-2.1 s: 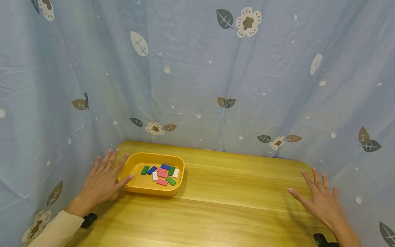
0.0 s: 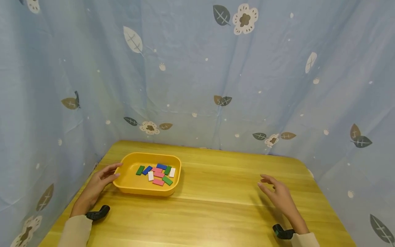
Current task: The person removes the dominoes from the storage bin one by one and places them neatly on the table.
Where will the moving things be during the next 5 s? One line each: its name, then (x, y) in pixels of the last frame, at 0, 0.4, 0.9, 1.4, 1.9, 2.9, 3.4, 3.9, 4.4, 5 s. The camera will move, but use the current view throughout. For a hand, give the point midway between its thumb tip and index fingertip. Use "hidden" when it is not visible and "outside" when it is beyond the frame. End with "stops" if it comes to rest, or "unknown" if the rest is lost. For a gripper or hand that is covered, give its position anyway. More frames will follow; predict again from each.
right hand: (258, 180) (244, 174) (220, 167) (198, 164) (178, 164) (154, 175) (149, 179) stops

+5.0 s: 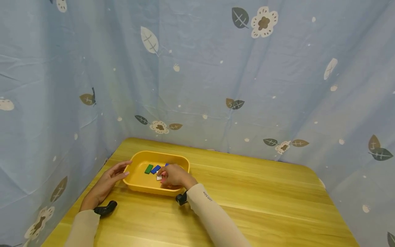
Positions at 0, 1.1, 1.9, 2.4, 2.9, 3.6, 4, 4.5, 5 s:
white domino: (159, 176) (158, 175) (159, 172) (168, 166) (182, 165) (201, 164) (210, 166) (217, 169) (219, 170)
right hand: (157, 181) (155, 176) (157, 174) (165, 167) (179, 167) (198, 166) (208, 168) (214, 170) (216, 171)

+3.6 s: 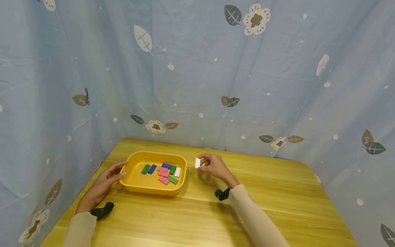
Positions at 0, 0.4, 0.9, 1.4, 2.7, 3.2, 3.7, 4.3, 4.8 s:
white domino: (197, 163) (207, 165) (214, 167) stops
right hand: (195, 165) (204, 166) (211, 169) (213, 169) (209, 161) (193, 155) (176, 156) (163, 157) (154, 157)

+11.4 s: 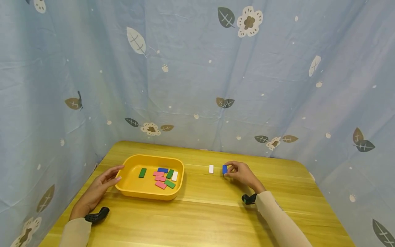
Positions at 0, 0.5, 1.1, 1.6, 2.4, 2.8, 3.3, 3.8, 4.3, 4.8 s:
right hand: (223, 170) (222, 171) (220, 170) (220, 170) (211, 165) (201, 164) (186, 166) (168, 169) (155, 183) (160, 186)

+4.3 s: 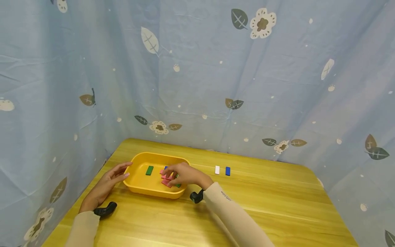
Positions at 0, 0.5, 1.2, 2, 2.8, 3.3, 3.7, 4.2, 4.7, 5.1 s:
green domino: (178, 184) (178, 184) (173, 184) (165, 180) (164, 180) (166, 172) (174, 167) (193, 165) (210, 167) (221, 167)
right hand: (162, 181) (167, 184) (163, 183) (162, 183) (162, 182) (163, 174) (171, 169) (189, 166) (207, 168) (218, 168)

